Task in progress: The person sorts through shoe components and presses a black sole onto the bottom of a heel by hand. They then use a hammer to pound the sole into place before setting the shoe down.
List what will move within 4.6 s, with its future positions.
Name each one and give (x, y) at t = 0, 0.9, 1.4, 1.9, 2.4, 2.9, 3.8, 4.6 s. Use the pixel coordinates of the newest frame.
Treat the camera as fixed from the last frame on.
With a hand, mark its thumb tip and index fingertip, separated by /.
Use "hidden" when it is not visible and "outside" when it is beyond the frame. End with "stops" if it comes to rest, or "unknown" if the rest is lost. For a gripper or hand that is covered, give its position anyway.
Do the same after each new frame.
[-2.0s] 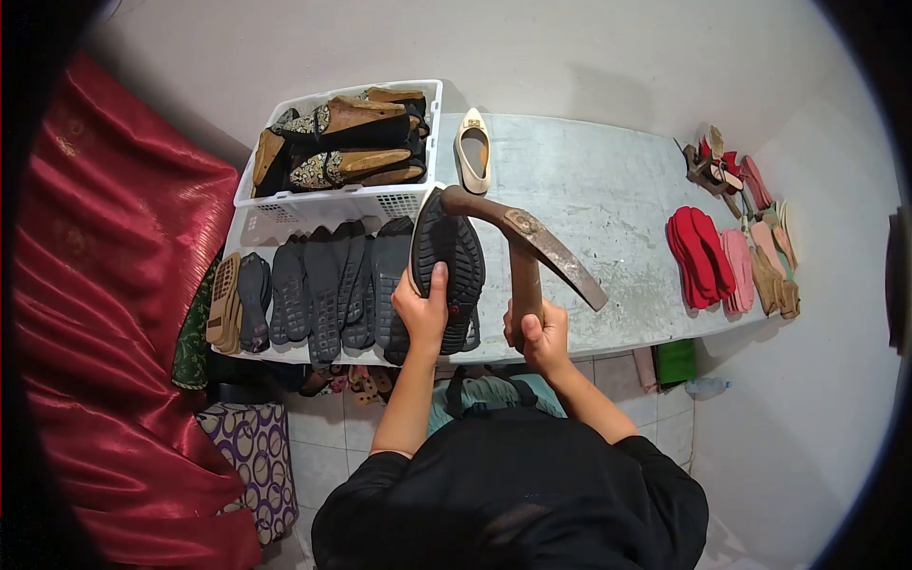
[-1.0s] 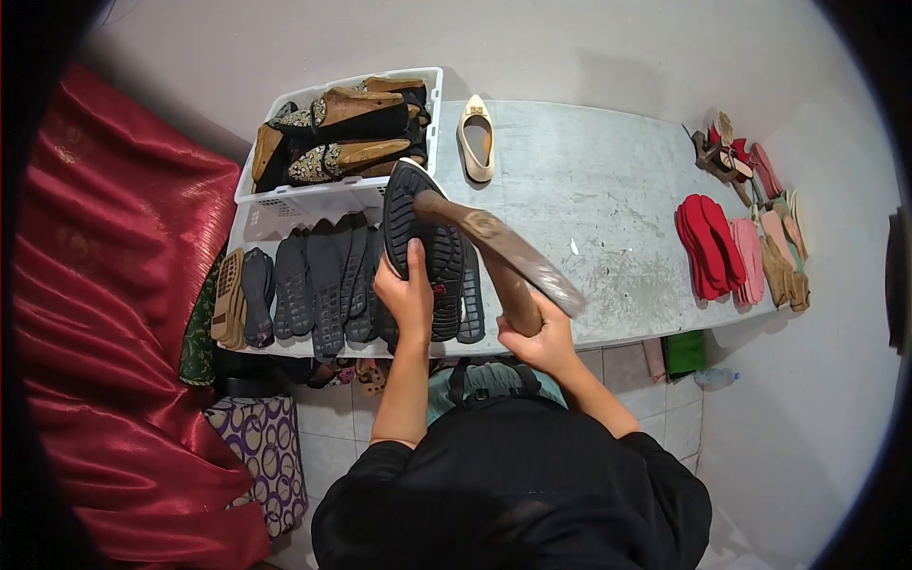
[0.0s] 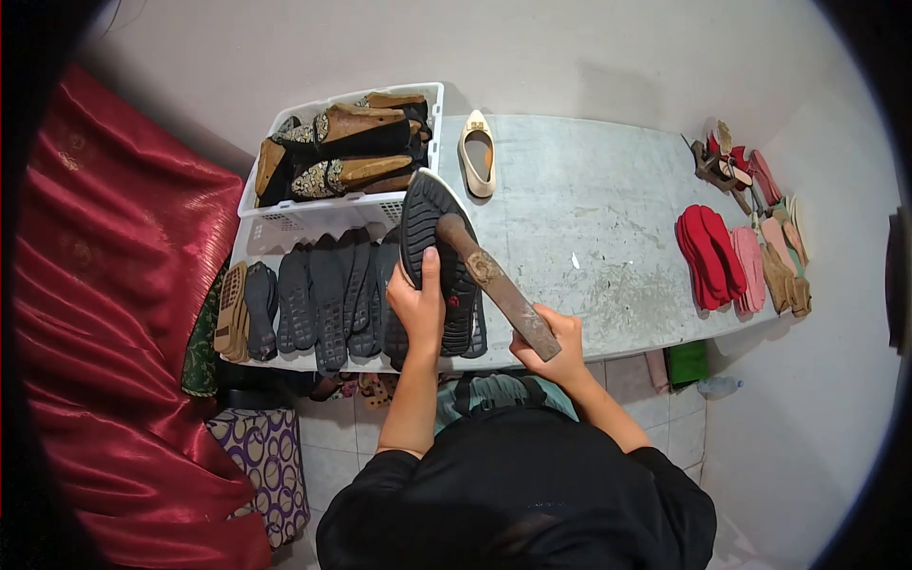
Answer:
wooden-handled cobbler hammer: (506, 296) (530, 346) (533, 314) (566, 287) (593, 295) (605, 291) (621, 321) (662, 290)
cream pointed shoe with black sole: (439, 256) (423, 243) (445, 212) (503, 196) (535, 189) (545, 198) (543, 199) (595, 241)
left hand: (428, 251)/(425, 253) (392, 232)/(402, 227) (420, 192)/(433, 194) (480, 165)/(486, 166) (509, 154)/(513, 156) (524, 157)/(528, 158) (524, 156)/(528, 158) (592, 230)/(584, 221)
right hand: (521, 338)/(523, 328) (516, 370)/(527, 348) (541, 351)/(544, 340) (580, 333)/(583, 320) (607, 340)/(611, 327) (623, 340)/(626, 323) (635, 350)/(641, 337) (657, 333)/(661, 315)

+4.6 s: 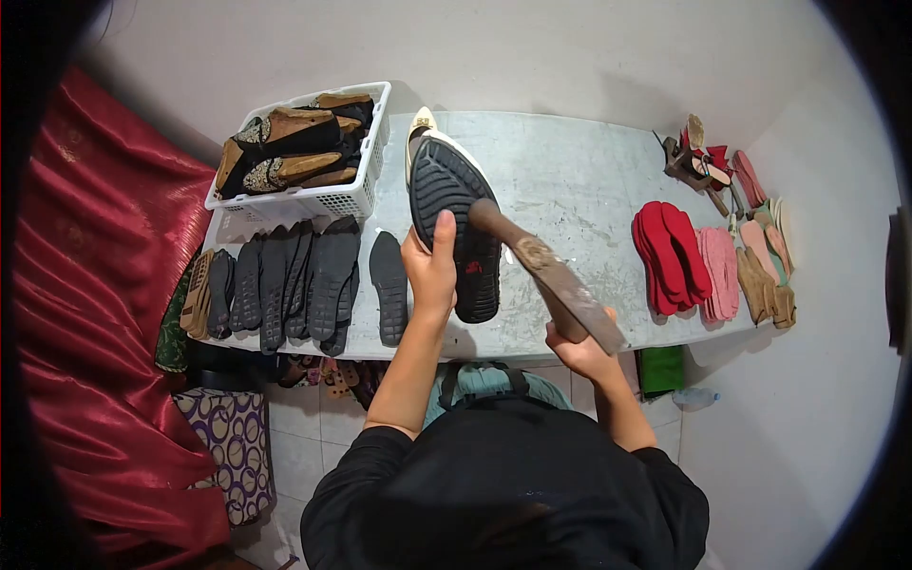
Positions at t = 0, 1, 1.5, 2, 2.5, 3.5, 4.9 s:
wooden-handled cobbler hammer: (553, 282) (533, 275) (528, 258) (530, 253) (551, 261) (483, 256) (386, 290)
cream pointed shoe with black sole: (456, 225) (477, 226) (474, 222) (470, 218) (472, 215) (416, 215) (322, 242)
left hand: (445, 212)/(449, 206) (473, 235)/(471, 232) (469, 231)/(467, 227) (464, 221)/(464, 221) (470, 219)/(463, 216) (408, 215)/(411, 216) (302, 230)/(313, 226)
right hand: (544, 331)/(552, 311) (535, 324)/(550, 309) (531, 310)/(538, 294) (527, 304)/(536, 289) (524, 309)/(529, 289) (478, 304)/(493, 288) (392, 335)/(403, 321)

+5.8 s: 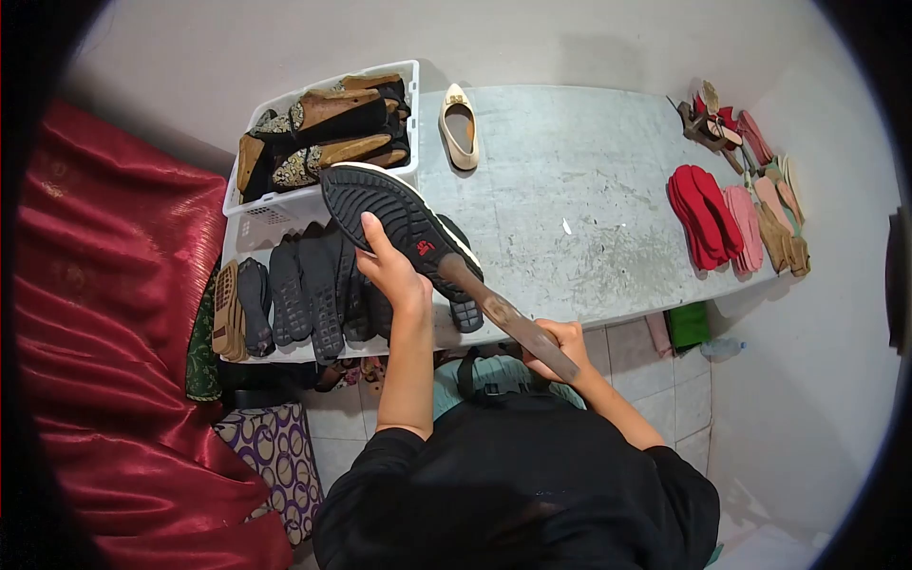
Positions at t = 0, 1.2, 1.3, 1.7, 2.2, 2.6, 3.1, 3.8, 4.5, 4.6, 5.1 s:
wooden-handled cobbler hammer: (514, 322) (515, 311) (539, 285) (580, 243) (575, 237) (571, 226) stops
cream pointed shoe with black sole: (403, 231) (413, 225) (415, 226) (444, 222) (485, 211) (528, 220) (541, 225) (552, 213) (525, 135) (520, 129) (508, 126)
left hand: (361, 216)/(370, 204) (375, 210)/(387, 201) (375, 209)/(389, 199) (409, 199)/(420, 192) (456, 187)/(461, 185) (517, 189)/(521, 191) (524, 209)/(520, 195) (538, 199)/(504, 199) (508, 133)/(493, 123) (503, 128)/(494, 120) (495, 114)/(483, 109)
right hand: (523, 356)/(527, 338) (534, 335)/(538, 317) (540, 329)/(545, 311) (595, 273)/(607, 263) (584, 250)/(601, 223) (555, 284)/(539, 251) (570, 282)/(560, 253) (590, 249)/(582, 226) (530, 157)/(531, 144) (523, 149)/(526, 135) (501, 148)/(506, 134)

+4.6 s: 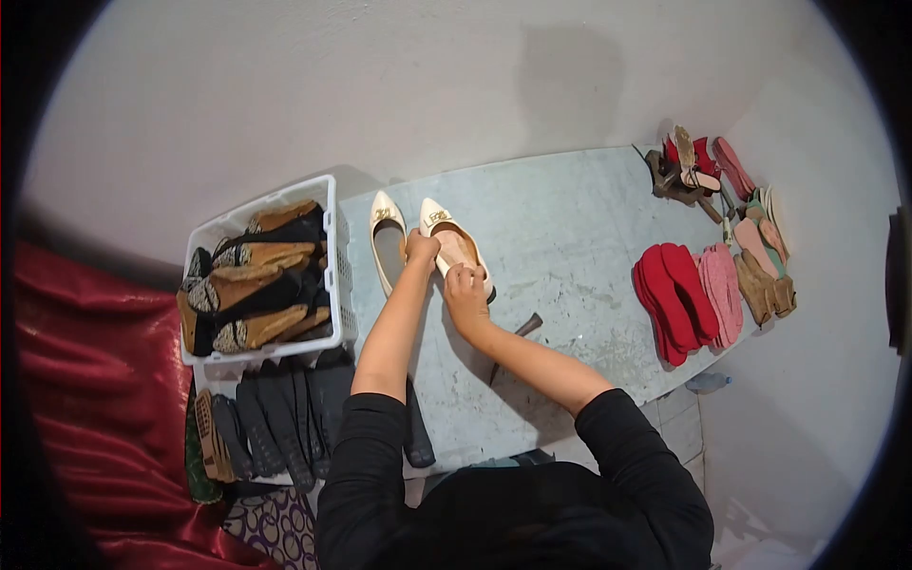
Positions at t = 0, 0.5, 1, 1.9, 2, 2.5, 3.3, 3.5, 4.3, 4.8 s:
cream pointed shoe with black sole: (455, 248) (445, 235) (444, 239) (442, 235) (442, 235) (439, 237) stops
red insole with grey underside: (684, 296) (684, 296) (684, 296) (684, 296) (684, 296) (684, 296) (684, 296) (684, 296) (648, 310) (525, 392)
left hand: (437, 244)/(428, 231) (430, 219)/(417, 213) (426, 217)/(417, 212) (429, 215)/(421, 205) (428, 215)/(420, 206) (431, 217)/(419, 210) (565, 361)/(580, 363) (599, 375)/(611, 380) (601, 400)/(614, 385) (504, 453)/(483, 438)
right hand: (456, 286)/(458, 267) (437, 272)/(441, 252) (457, 258)/(465, 243) (447, 255)/(451, 250) (448, 254)/(449, 250) (455, 248)/(467, 245) (649, 366)/(661, 353) (680, 334)/(699, 318) (680, 335)/(662, 334) (577, 411)/(541, 412)

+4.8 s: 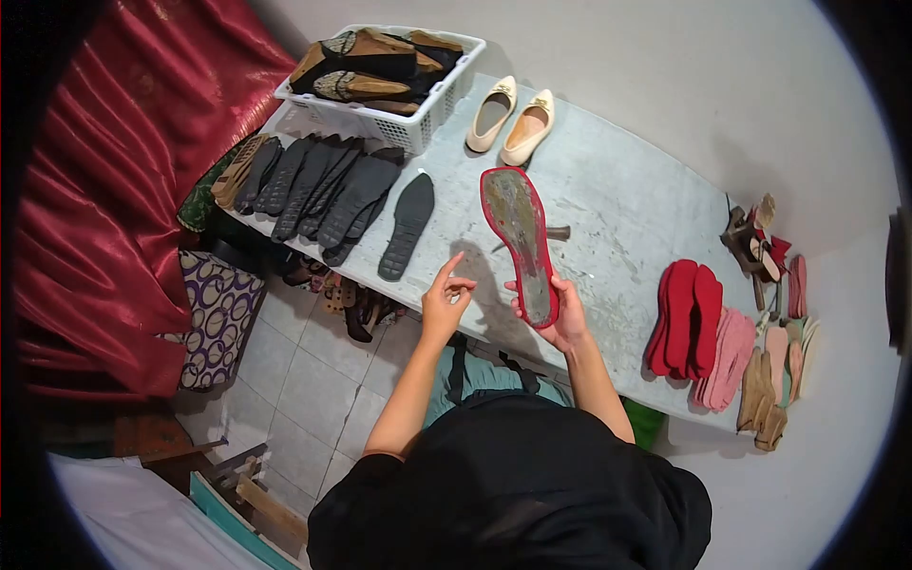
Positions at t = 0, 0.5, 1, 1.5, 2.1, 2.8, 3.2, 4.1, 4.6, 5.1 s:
red insole with grey underside: (523, 245) (451, 191) (438, 195) (414, 192) (416, 190) (441, 205) (454, 213) (455, 224) (454, 220) (460, 226)
black rubber sole: (316, 185) (316, 185) (313, 181) (337, 162) (375, 170) (330, 177) stops
black rubber sole: (408, 225) (408, 225) (408, 225) (408, 225) (408, 225) (408, 225) (408, 225) (387, 190) (387, 204) (397, 224)
left hand: (465, 289)/(461, 254) (345, 218)/(356, 197) (308, 191)/(301, 182) (299, 179)/(303, 150) (336, 175)/(342, 149) (321, 189)/(318, 172) (361, 216)/(358, 189) (361, 188)/(376, 158) (378, 199)/(388, 168) (365, 211)/(363, 184)
right hand: (558, 274)/(526, 259) (463, 216)/(445, 198) (439, 209)/(409, 209) (410, 203)/(401, 194) (409, 199)/(390, 193) unknown

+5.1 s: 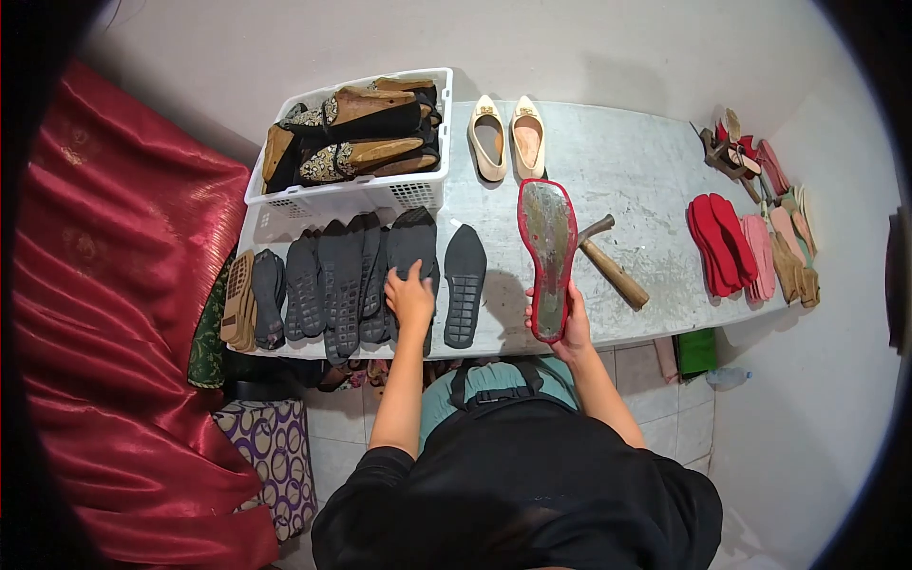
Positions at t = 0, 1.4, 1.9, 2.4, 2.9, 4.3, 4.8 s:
wooden-handled cobbler hammer: (608, 268) (608, 268) (608, 268) (608, 268) (608, 268) (657, 207) (620, 233)
red insole with grey underside: (550, 258) (559, 221) (562, 227) (601, 226) (617, 238) (581, 226) (593, 233)
black rubber sole: (410, 268) (535, 218) (572, 220) (628, 224) (645, 228) (607, 227) (628, 239)
left hand: (428, 286)/(413, 260) (537, 259)/(519, 215) (545, 204)/(529, 189) (595, 201)/(581, 196) (627, 238)/(619, 232) (584, 223)/(540, 204) (599, 228)/(567, 211)
right hand: (574, 280)/(538, 279) (568, 263)/(539, 251) (583, 271)/(559, 259) (618, 287)/(595, 274) (633, 281)/(619, 280) (660, 239)/(658, 231) (642, 265)/(638, 250)

